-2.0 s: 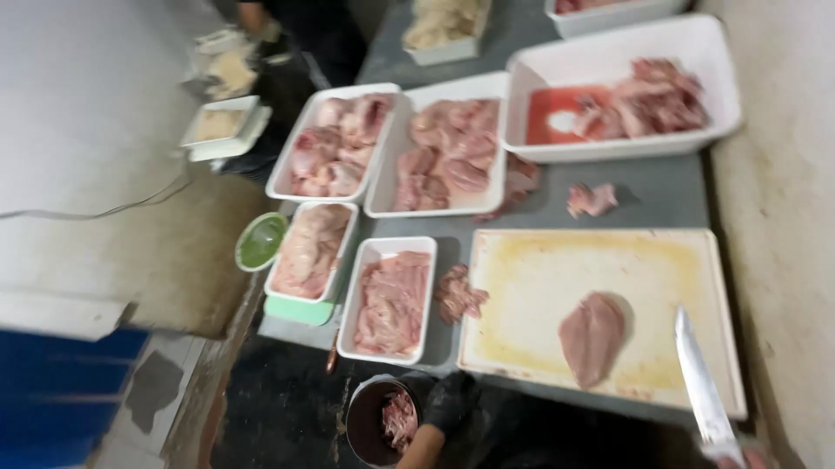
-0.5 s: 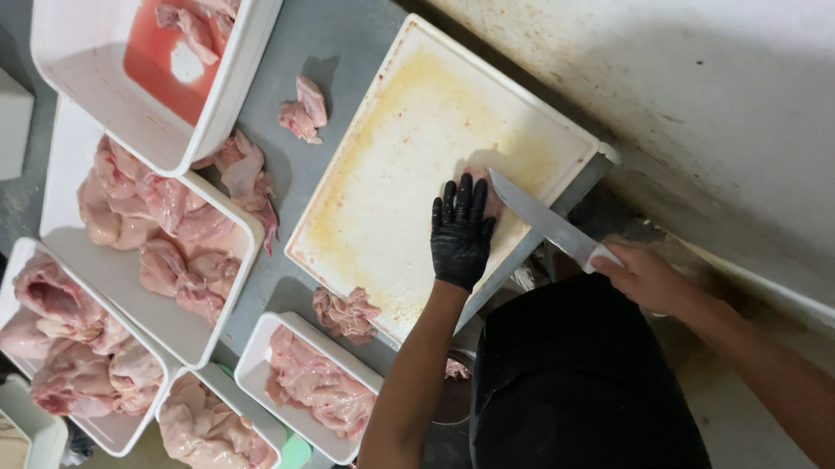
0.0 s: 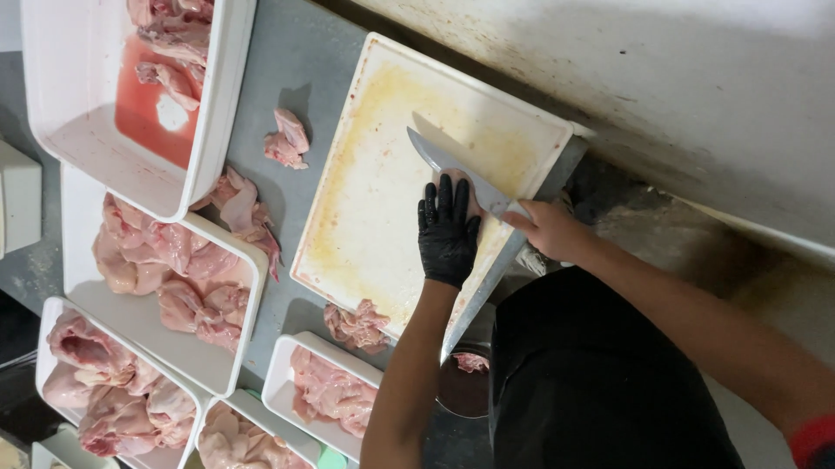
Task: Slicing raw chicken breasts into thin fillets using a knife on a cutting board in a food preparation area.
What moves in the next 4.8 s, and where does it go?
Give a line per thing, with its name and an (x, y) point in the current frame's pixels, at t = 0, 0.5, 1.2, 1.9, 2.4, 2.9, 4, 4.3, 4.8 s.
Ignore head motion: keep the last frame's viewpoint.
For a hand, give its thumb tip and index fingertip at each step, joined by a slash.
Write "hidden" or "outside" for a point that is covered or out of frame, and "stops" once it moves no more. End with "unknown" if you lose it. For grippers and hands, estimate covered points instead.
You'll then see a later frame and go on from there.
white-handled knife: (485, 194) (528, 247) (507, 247) (492, 252) (510, 291) (525, 328) (534, 293) (508, 254) (544, 219)
thin chicken fillet: hidden hidden hidden hidden hidden (426, 201) (307, 386) (307, 411) hidden
left hand: (479, 218)/(464, 182) (478, 226)/(474, 190) (480, 225)/(473, 188) (487, 229)/(475, 188) (491, 223)/(470, 185) (415, 205)/(412, 198) (290, 415)/(291, 400) (331, 374)/(299, 380) (471, 222)/(465, 188)
right hand: (501, 212)/(510, 198) (550, 258)/(572, 274) (528, 261)/(537, 250) (502, 263)/(516, 252) (533, 305)/(549, 315) (553, 330)/(580, 339) (571, 297)/(594, 296) (553, 265)/(570, 269) (580, 236)/(593, 257)

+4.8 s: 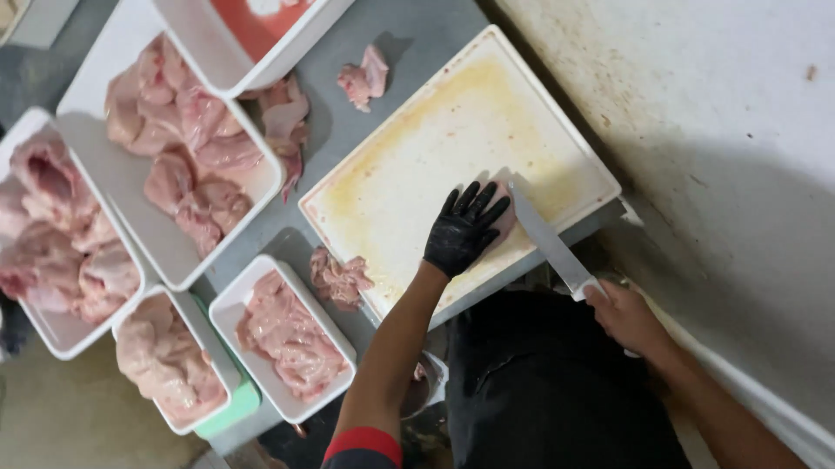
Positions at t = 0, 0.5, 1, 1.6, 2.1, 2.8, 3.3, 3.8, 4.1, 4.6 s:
white-handled knife: (561, 258) (526, 227) (525, 257) (531, 284) (516, 278) (505, 276) (502, 316) (513, 350) (540, 295) (471, 247)
thin chicken fillet: hidden hidden hidden hidden hidden hidden hidden (483, 210) (439, 218) (409, 238)
left hand: (498, 232)/(509, 200) (504, 239)/(514, 207) (504, 241)/(514, 207) (514, 256)/(523, 221) (515, 261)/(521, 220) (512, 263)/(522, 219) (516, 255)/(519, 211) (482, 216)/(481, 195) (420, 194)/(420, 187) (378, 225)/(376, 221)
right hand: (587, 285)/(588, 308) (536, 248)/(538, 253) (538, 278)/(547, 307) (548, 299)/(561, 328) (528, 288)/(543, 316) (515, 291)/(537, 310) (518, 339)/(527, 361) (542, 366)/(550, 379) (563, 319)/(582, 344) (495, 269)/(512, 283)

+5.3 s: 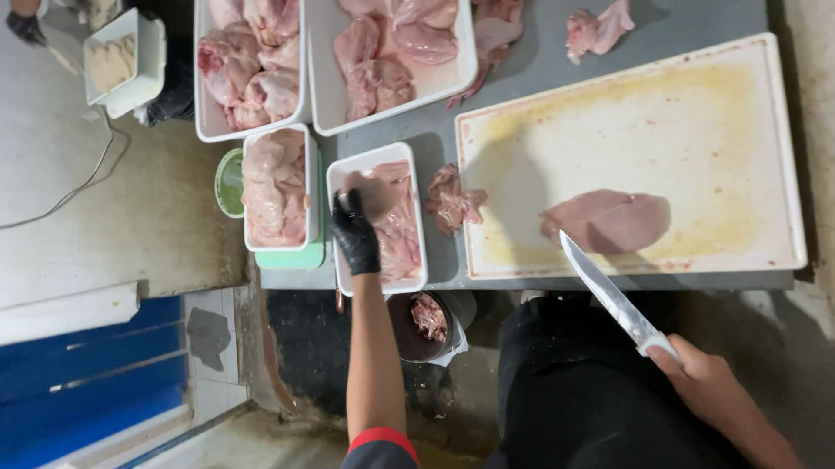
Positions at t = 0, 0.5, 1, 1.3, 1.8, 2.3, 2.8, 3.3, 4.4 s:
white-handled knife: (621, 307) (690, 301) (679, 296) (657, 306) (654, 305) (640, 279) (642, 279) (642, 282) (615, 291)
raw chicken breast: (608, 220) (608, 220) (591, 223) (607, 221) (611, 235) stops
thin chicken fillet: (370, 195) (383, 215) hidden hidden hidden hidden hidden hidden hidden
left hand: (350, 192)/(355, 190) (359, 218)/(328, 206) (550, 253)/(538, 249) (593, 246)/(613, 226) (629, 255)/(665, 228) (625, 262)/(656, 232) (626, 266)/(660, 240) (631, 266)/(664, 239) (634, 278)/(666, 244)
right hand: (653, 351)/(663, 373) (705, 350)/(691, 360) (684, 350)/(670, 351) (657, 351)/(638, 359) (650, 338)/(624, 355) (634, 309)/(611, 306) (645, 306)/(629, 321) (650, 301)/(639, 331) (620, 309)/(616, 335)

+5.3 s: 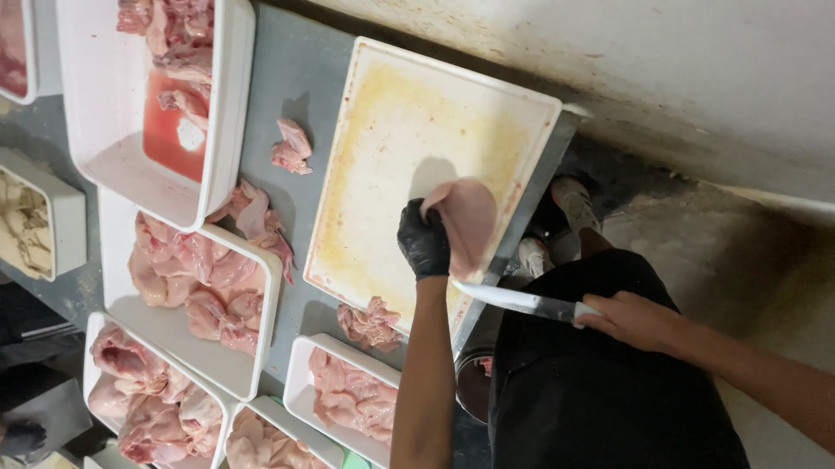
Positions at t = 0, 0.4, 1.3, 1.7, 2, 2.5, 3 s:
white-handled knife: (540, 306) (478, 241) (463, 310) (492, 227) (523, 166) (524, 153) (457, 233)
raw chicken breast: (471, 227) (471, 227) (471, 227) (471, 227) (470, 213) (476, 216) (341, 356)
thin chicken fillet: (447, 208) (415, 237) (315, 373) (323, 381) hidden hidden hidden
left hand: (433, 211)/(425, 203) (382, 228)/(381, 223) (304, 390)/(288, 399) (346, 361)/(338, 364) (459, 220)/(434, 201) (460, 201)/(443, 187) (299, 370)/(306, 372)
right hand: (578, 315)/(598, 325) (506, 258)/(534, 276) (493, 317)/(524, 322) (543, 251)/(567, 257) (565, 196)/(587, 216) (574, 180)/(599, 192) (509, 245)/(533, 250)

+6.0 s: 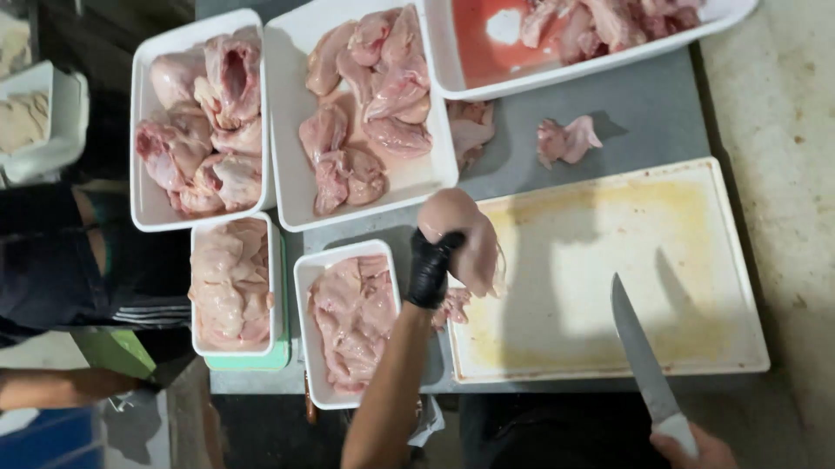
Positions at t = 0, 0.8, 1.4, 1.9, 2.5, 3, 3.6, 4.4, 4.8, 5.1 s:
white-handled knife: hidden (663, 398) (662, 383) (609, 341) (584, 377) (670, 427) (661, 376) (677, 370) (712, 436) (633, 364)
raw chicken breast: (463, 237) (583, 304) (594, 306) (607, 308) (595, 310) (595, 313) (615, 290) stops
small chicken tenderloin strip: hidden hidden hidden (559, 281) (514, 302) (479, 299) stops
left hand: (458, 232)/(444, 213) (554, 357)/(544, 336) (582, 291)/(571, 286) (580, 288)/(579, 284) (526, 293)/(527, 289) (545, 317)/(552, 309) (588, 332)/(588, 321) (577, 324)/(592, 314) (564, 315)/(563, 300) (537, 310)/(543, 305)

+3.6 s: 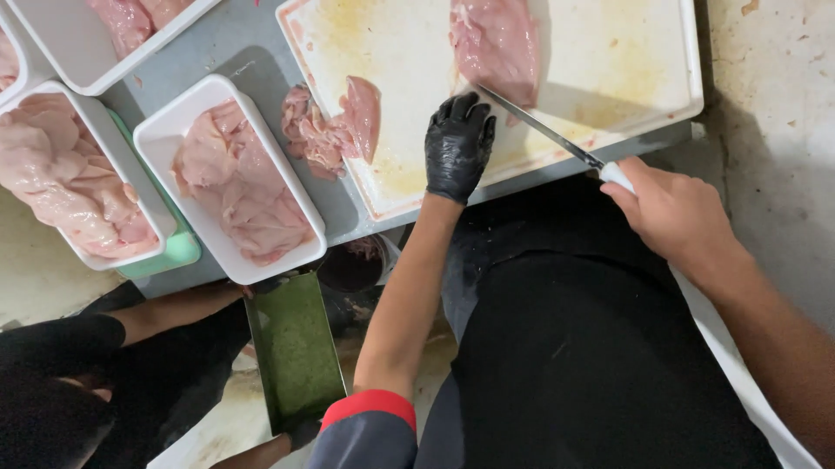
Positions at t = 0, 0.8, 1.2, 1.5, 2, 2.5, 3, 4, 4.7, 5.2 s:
white-handled knife: (569, 146) (591, 135) (624, 196) (538, 141) (527, 193) (617, 130) (609, 150) (607, 87) (553, 64) (569, 151)
raw chicken breast: (496, 46) (496, 46) (496, 46) (496, 46) (496, 46) (496, 46) (520, 26) (520, 32) (494, 36) (494, 36)
left hand: (488, 118)/(487, 104) (483, 115)/(497, 97) (457, 105)/(451, 84) (433, 110)/(438, 101) (263, 174)/(253, 168) (467, 65)/(443, 35) (476, 3)/(470, 6) (481, 11)/(470, 9) (454, 34)/(449, 25) (431, 53)/(419, 51)
right hand: (612, 190)/(644, 193) (617, 174)/(643, 173) (655, 241)/(672, 239) (577, 186)/(599, 182) (563, 222)/(586, 230) (643, 190)/(655, 204) (638, 198)/(647, 204) (639, 135)/(655, 147) (585, 92)/(615, 114) (603, 162)/(628, 188)

